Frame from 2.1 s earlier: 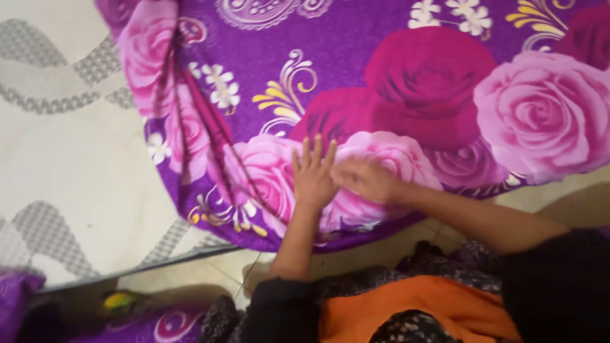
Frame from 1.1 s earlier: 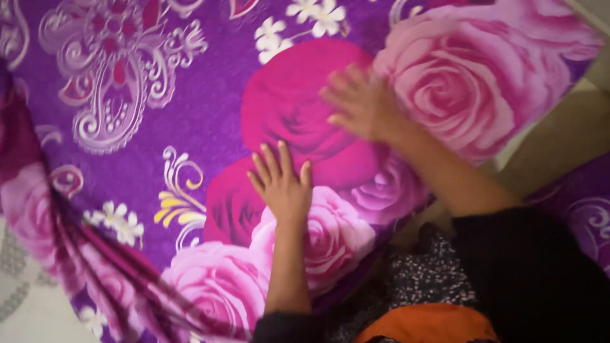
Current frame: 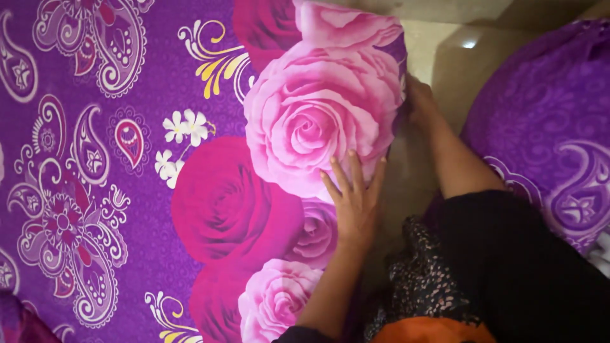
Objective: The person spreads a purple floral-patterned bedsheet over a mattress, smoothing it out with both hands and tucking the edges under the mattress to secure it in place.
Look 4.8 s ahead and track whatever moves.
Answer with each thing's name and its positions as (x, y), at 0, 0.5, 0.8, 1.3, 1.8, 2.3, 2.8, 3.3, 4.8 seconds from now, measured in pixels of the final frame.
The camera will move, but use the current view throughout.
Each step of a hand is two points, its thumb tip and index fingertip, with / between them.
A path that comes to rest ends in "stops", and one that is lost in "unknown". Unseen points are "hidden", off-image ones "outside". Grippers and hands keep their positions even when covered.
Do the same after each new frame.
purple floral bedsheet: (200, 167) (200, 155) (198, 154) (191, 172) (182, 184) (181, 198) (190, 192) (197, 195) (178, 295)
left hand: (378, 188)/(380, 157) (364, 177)/(363, 171) (363, 180)/(359, 183) (367, 182)/(361, 178) (371, 195)/(349, 153) (347, 239)/(323, 203) (339, 228)/(333, 229) (336, 210)/(332, 214) (311, 316)/(304, 296)
right hand: (406, 69)/(395, 75) (388, 67)/(380, 69) (395, 80)/(397, 80) (396, 80)/(392, 79) (390, 120)/(371, 123) (383, 164)/(360, 156) (367, 185)/(358, 177) (368, 179)/(358, 172) (304, 213)/(301, 185)

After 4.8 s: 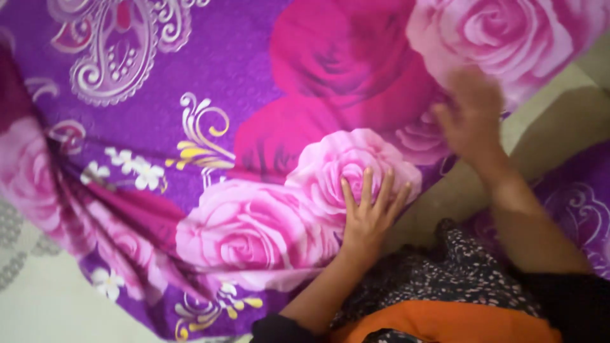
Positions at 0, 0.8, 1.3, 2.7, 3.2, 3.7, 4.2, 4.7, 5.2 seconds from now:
purple floral bedsheet: (262, 133) (281, 138) (320, 76) (282, 134) (264, 201) (248, 197) (257, 190) (272, 161) (268, 130)
left hand: (391, 210)/(406, 181) (321, 238)/(295, 198) (494, 161)/(504, 108) (338, 205)/(317, 175) (216, 291)/(179, 281) (193, 281)/(141, 292) (205, 282)/(192, 278) (197, 268)/(144, 267) (312, 173)/(285, 143)
right hand: (437, 107)/(450, 78) (318, 215)/(296, 189) (493, 127)/(523, 100) (343, 191)/(330, 152) (265, 340)/(235, 323) (237, 229)/(222, 231) (262, 328)/(234, 301) (280, 306)/(270, 297) (317, 314)/(307, 304)

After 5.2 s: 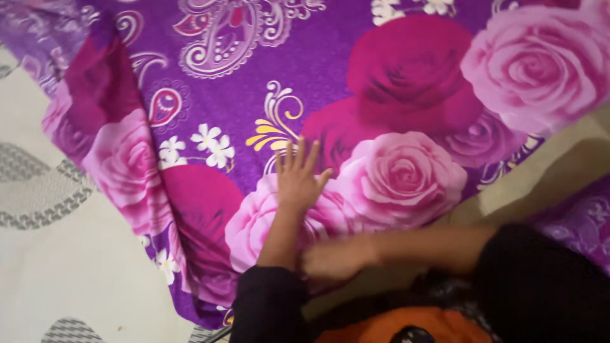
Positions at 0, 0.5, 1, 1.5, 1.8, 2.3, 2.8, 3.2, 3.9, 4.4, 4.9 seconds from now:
purple floral bedsheet: (305, 124) (299, 132) (303, 111) (316, 94) (318, 88) (321, 89) (313, 91) (311, 92) (305, 98) (295, 97) (313, 104)
left hand: (332, 170)/(315, 140) (308, 183)/(292, 157) (382, 113)/(366, 96) (398, 137)/(382, 111) (398, 140)/(383, 113) (391, 141)/(382, 119) (387, 139)/(382, 113) (385, 142)/(376, 117) (434, 187)/(428, 170) (426, 185)/(422, 181) (416, 179)/(403, 149)
right hand: (312, 293)/(303, 284) (318, 166)/(308, 145) (371, 172)/(361, 154) (454, 98)/(470, 74) (428, 100)/(431, 81) (349, 105)/(343, 85) (468, 92)/(499, 72) (483, 113)/(493, 88) (496, 145)/(484, 144) (476, 157)/(468, 161) (454, 98)/(467, 73)

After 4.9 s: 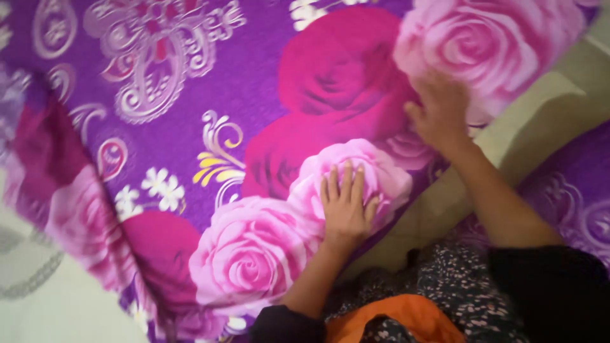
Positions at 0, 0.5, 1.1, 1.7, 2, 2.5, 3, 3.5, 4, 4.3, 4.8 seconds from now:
purple floral bedsheet: (262, 138) (269, 150) (255, 201) (234, 198) (220, 190) (170, 237) (173, 251) (169, 241) (186, 202) (191, 206) (220, 184)
left hand: (380, 202)/(362, 173) (224, 224)/(195, 217) (252, 309)/(230, 278) (166, 273)/(117, 272) (156, 271)/(119, 282) outside outside outside (172, 255)/(149, 245) (170, 259)/(148, 248) (208, 172)/(193, 164)
right hand: (408, 108)/(417, 80) (272, 224)/(275, 212) (258, 313)/(229, 284) outside/(211, 336) (219, 338)/(194, 321) (202, 342)/(186, 327) outside outside (197, 273)/(175, 249) (191, 277)/(170, 257) (246, 145)/(232, 123)

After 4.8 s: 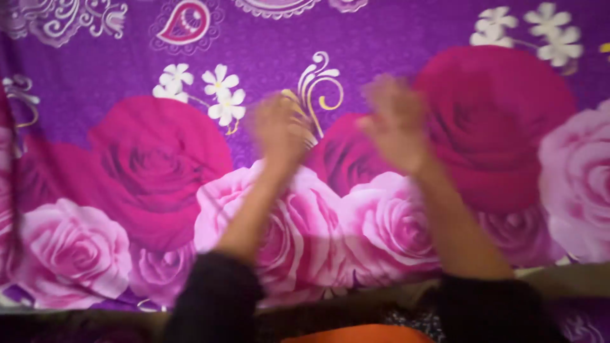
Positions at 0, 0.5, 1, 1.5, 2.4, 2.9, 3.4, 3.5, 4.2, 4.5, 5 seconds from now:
purple floral bedsheet: (305, 143) (294, 157) (291, 183) (310, 148) (327, 140) (300, 176) (293, 207) (291, 212) (251, 258) (255, 274) (255, 302)
left hand: (299, 121)/(291, 103) (320, 124)/(303, 95) (198, 324)/(170, 294) (405, 233)/(400, 198) (332, 200)/(308, 172) (302, 148)/(278, 120) (202, 263)/(174, 242) (198, 284)/(169, 264) (165, 291)/(168, 283) (159, 303)/(168, 292) (141, 319)/(153, 305)
right hand: (362, 125)/(367, 93) (358, 117)/(369, 85) (223, 341)/(191, 320) (454, 197)/(458, 175) (346, 212)/(347, 197) (345, 137)/(360, 101) (226, 317)/(208, 287) (231, 336)/(209, 306) (228, 328)/(196, 327) (232, 321)/(197, 323) (226, 327)/(202, 324)

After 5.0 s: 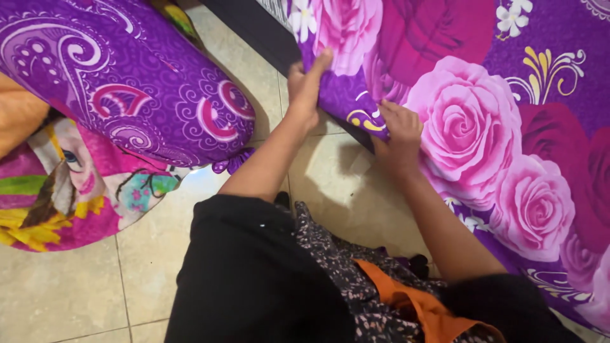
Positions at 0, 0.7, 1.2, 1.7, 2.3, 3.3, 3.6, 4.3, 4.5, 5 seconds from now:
purple floral bedsheet: (472, 119) (471, 123) (466, 124) (462, 127) (456, 129) (460, 119) (451, 121) (495, 89) (484, 95) (498, 102)
left hand: (327, 52)/(319, 60) (307, 77)/(302, 88) (295, 78)/(284, 89) (310, 100)/(293, 104) (375, 150)/(374, 143) (346, 147)/(351, 142) (338, 147)/(347, 143) (461, 128)/(471, 102) (438, 105)/(444, 71) (420, 87)/(435, 60)
right hand: (372, 132)/(378, 105) (354, 164)/(349, 158) (373, 178)/(374, 156) (375, 172)/(374, 163) (366, 167)/(365, 162) (384, 122)/(401, 89) (372, 138)/(388, 94) (397, 138)/(408, 101) (492, 124)/(495, 117) (411, 131)/(434, 97)

